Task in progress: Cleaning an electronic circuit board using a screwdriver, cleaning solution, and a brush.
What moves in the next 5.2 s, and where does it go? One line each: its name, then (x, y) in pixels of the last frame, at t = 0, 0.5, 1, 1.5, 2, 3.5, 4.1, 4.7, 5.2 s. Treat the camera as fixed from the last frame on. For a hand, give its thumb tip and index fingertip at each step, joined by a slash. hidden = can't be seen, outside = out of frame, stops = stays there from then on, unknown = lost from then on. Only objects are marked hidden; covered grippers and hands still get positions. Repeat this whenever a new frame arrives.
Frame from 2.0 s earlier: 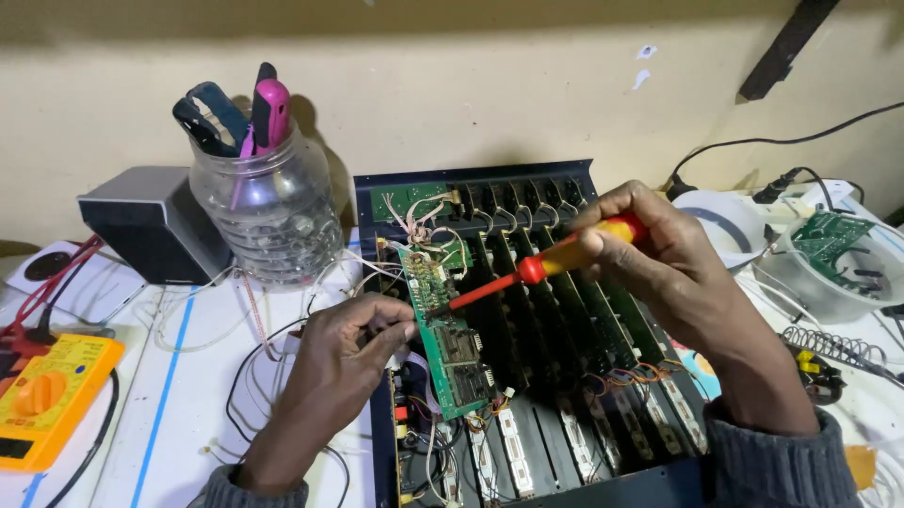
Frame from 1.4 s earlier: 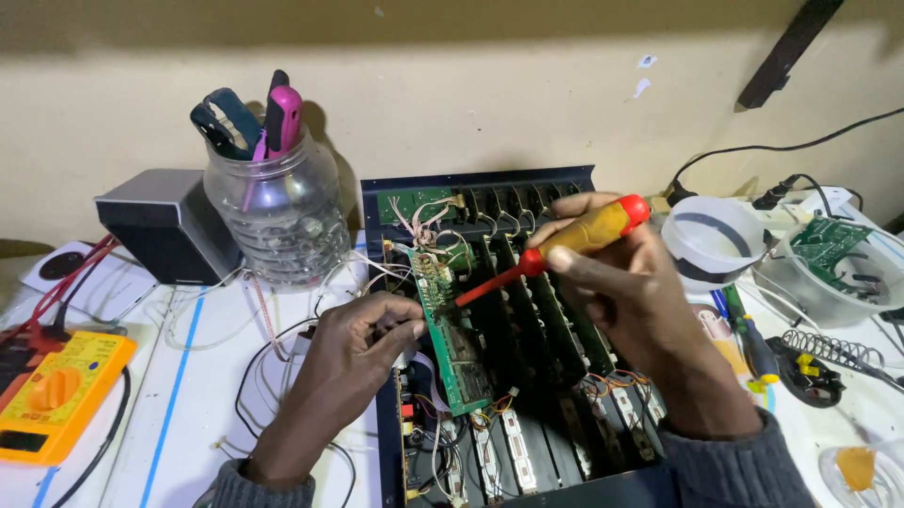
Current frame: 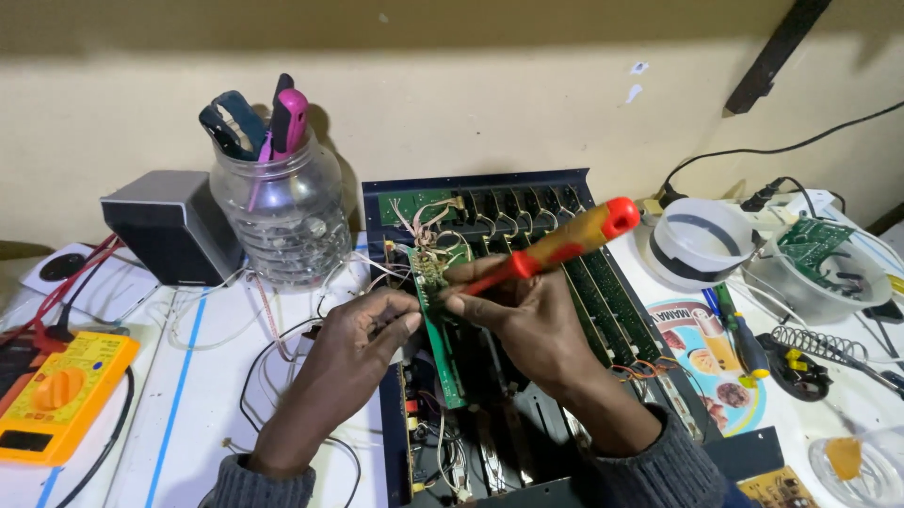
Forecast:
red and yellow screwdriver: (534, 260) (542, 257) (449, 258) (432, 274) (440, 272) (436, 269) (420, 282) (426, 278) (494, 261)
green circuit board with sliders: (439, 332) (438, 333) (433, 336) (434, 338) (435, 337) (442, 349) (421, 362) (420, 353) (423, 348)
left hand: (421, 315)/(428, 317) (415, 318)/(421, 316) (391, 303)/(397, 301) (385, 302)/(387, 297) (384, 303)/(388, 297) (393, 333)/(424, 317) (384, 325)/(408, 343) (376, 322)/(393, 317) (312, 320)/(345, 309)
right hand: (448, 303)/(449, 276) (459, 299)/(476, 280) (454, 303)/(450, 306) (438, 314)/(442, 323) (446, 310)/(454, 322) (444, 314)/(445, 326) (429, 342)/(422, 338) (437, 301)/(424, 331) (460, 294)/(477, 315)

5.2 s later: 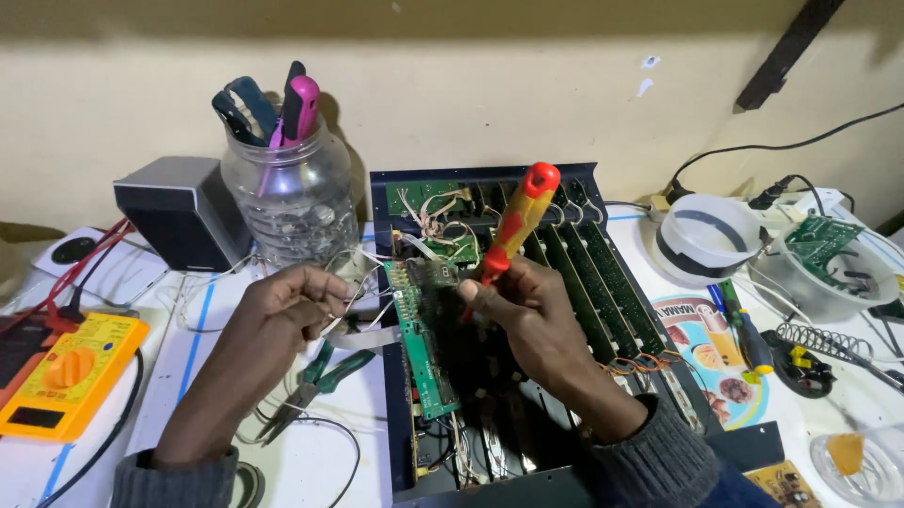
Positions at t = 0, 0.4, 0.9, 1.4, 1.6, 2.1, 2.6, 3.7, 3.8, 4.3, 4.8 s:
red and yellow screwdriver: (501, 253) (514, 266) (506, 276) (507, 279) (503, 282) (529, 265) (500, 325) (686, 303) (736, 286) (687, 330) (691, 328)
green circuit board with sliders: (429, 336) (433, 337) (433, 338) (436, 336) (434, 337) (432, 337) (474, 318) (474, 318) (474, 318) (474, 318) (452, 332)
left hand: (320, 308)/(352, 298) (413, 344)/(413, 325) (412, 340)/(418, 322) (418, 339)/(417, 326) (416, 339)/(418, 337) (398, 313)/(407, 318) (499, 338)/(486, 346) (568, 385)/(547, 294) (548, 365)/(519, 291) (485, 335)/(472, 292) (440, 318)/(384, 258)
right hand: (467, 284)/(483, 305) (470, 274)/(459, 312) (465, 286)/(468, 312) (462, 294)/(466, 297) (460, 298)/(459, 303) (489, 274)/(473, 298) (474, 344)/(480, 373) (623, 322)/(603, 349) (684, 306)/(675, 335) (685, 351)/(703, 358) (693, 317)/(709, 308)

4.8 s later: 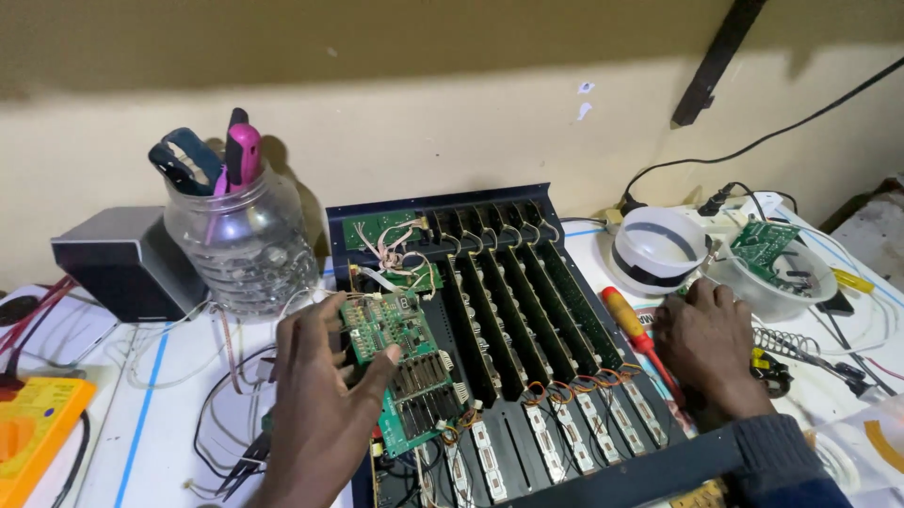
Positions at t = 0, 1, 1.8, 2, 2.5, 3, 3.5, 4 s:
green circuit board with sliders: (401, 367) (390, 351) (369, 334) (376, 336) (370, 334) (371, 337) (371, 333) (366, 331)
blue-handled brush: (685, 300) (710, 280) (377, 252) (374, 243) (366, 215) (376, 204) (441, 231) (387, 264)
left hand: (397, 350)/(339, 293) (356, 319)/(358, 302) (339, 304)/(338, 281) (340, 305)/(338, 284) (332, 308)/(332, 283) (337, 309)/(336, 287) (338, 308)/(336, 284) (380, 337)/(346, 281)
right hand: (655, 323)/(670, 313) (764, 296)/(747, 276) (388, 240)/(397, 218) (373, 234)/(383, 221) (363, 202)/(382, 186) (386, 186)/(397, 176) (385, 187)/(401, 188) (365, 232)/(375, 237)

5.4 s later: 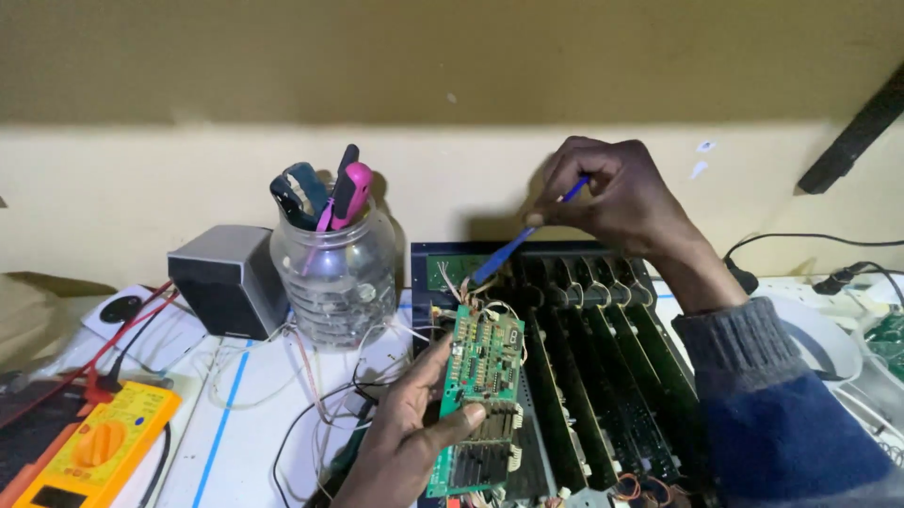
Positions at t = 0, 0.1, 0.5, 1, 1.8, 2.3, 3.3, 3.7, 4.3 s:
green circuit board with sliders: (480, 398) (476, 396) (465, 385) (469, 401) (463, 387) (468, 392) stops
blue-handled brush: (525, 236) (521, 242) (486, 280) (474, 385) (676, 448) (691, 433) (721, 404) (702, 391) (745, 390)
clear plastic bottle with orange label: hidden hidden hidden hidden hidden outside (648, 361) (632, 353) (669, 338)
left hand: (475, 392)/(443, 329) (475, 392)/(444, 328) (454, 381)/(425, 321) (435, 369)/(436, 329) (417, 358)/(403, 331) (456, 377)/(440, 319) (452, 380)/(411, 336) (454, 380)/(414, 334) (449, 373)/(410, 337)
right hand: (518, 219)/(539, 213) (522, 234)/(541, 219) (491, 276)/(506, 258) (480, 393)/(491, 367) (810, 458)/(822, 471) outside (704, 410)/(750, 407) (704, 386)/(715, 375) (712, 392)/(767, 382)

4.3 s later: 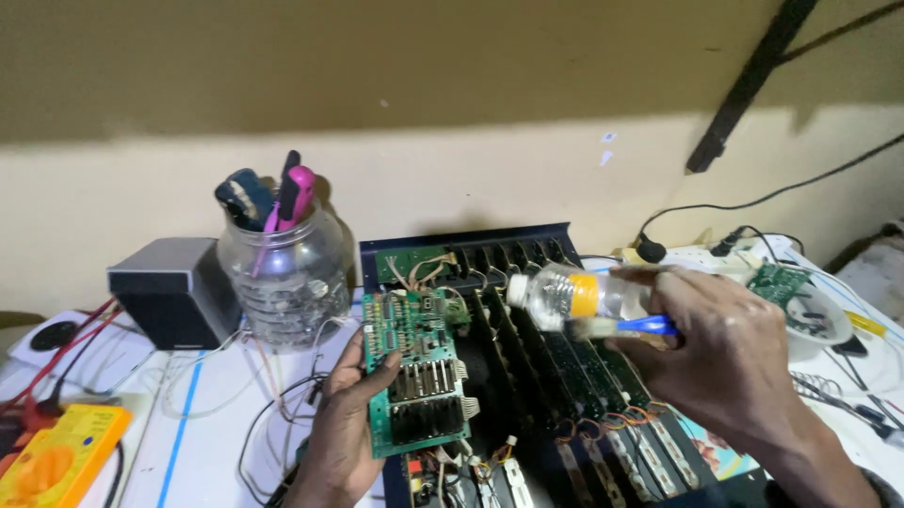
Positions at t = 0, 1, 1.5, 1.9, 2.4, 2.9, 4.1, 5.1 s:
green circuit board with sliders: (414, 371) (400, 361) (392, 372) stops
blue-handled brush: (633, 326) (776, 409) (462, 284) (455, 263) (460, 291) (454, 298) (458, 306) (450, 313)
clear plastic bottle with orange label: (579, 296) outside hidden hidden hidden hidden hidden hidden
left hand: (394, 352)/(359, 329) (393, 337)/(356, 304) (379, 347)/(355, 296) (380, 344)/(359, 293) (382, 346)/(359, 296) (383, 344)/(359, 292) (391, 340)/(370, 287) (390, 337)/(371, 289)
right hand: (610, 332)/(648, 317) (810, 393)/(775, 409) (468, 277)/(479, 265) (476, 258)/(480, 254) (470, 283)/(477, 270) (460, 285)/(467, 273) (466, 294)/(473, 285) (452, 298)/(453, 287)

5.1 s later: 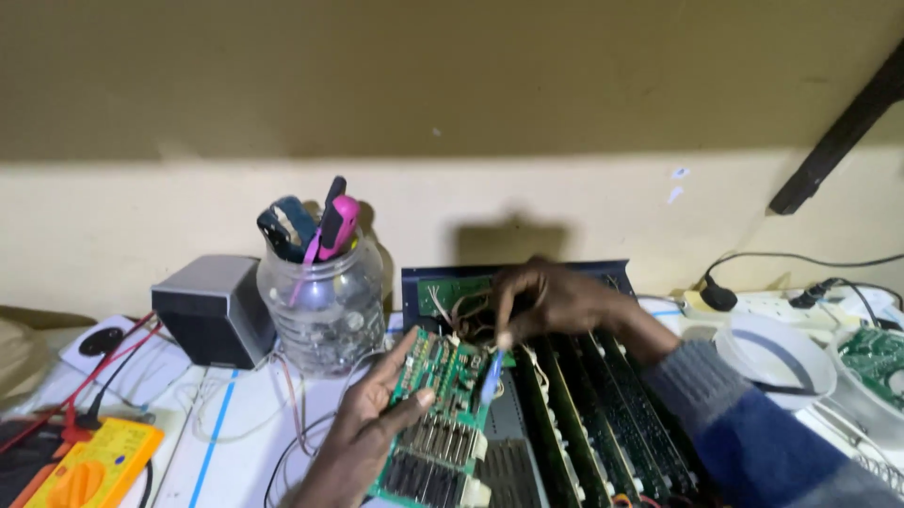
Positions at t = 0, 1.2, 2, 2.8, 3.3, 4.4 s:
blue-handled brush: (497, 363) (487, 316) (514, 361) (468, 381) (485, 383) (516, 385)
right hand: (500, 347)/(502, 334) (500, 305)/(504, 296) (537, 358)/(547, 355) (476, 362)/(476, 351) (498, 369)/(503, 360) (550, 388)/(562, 400)

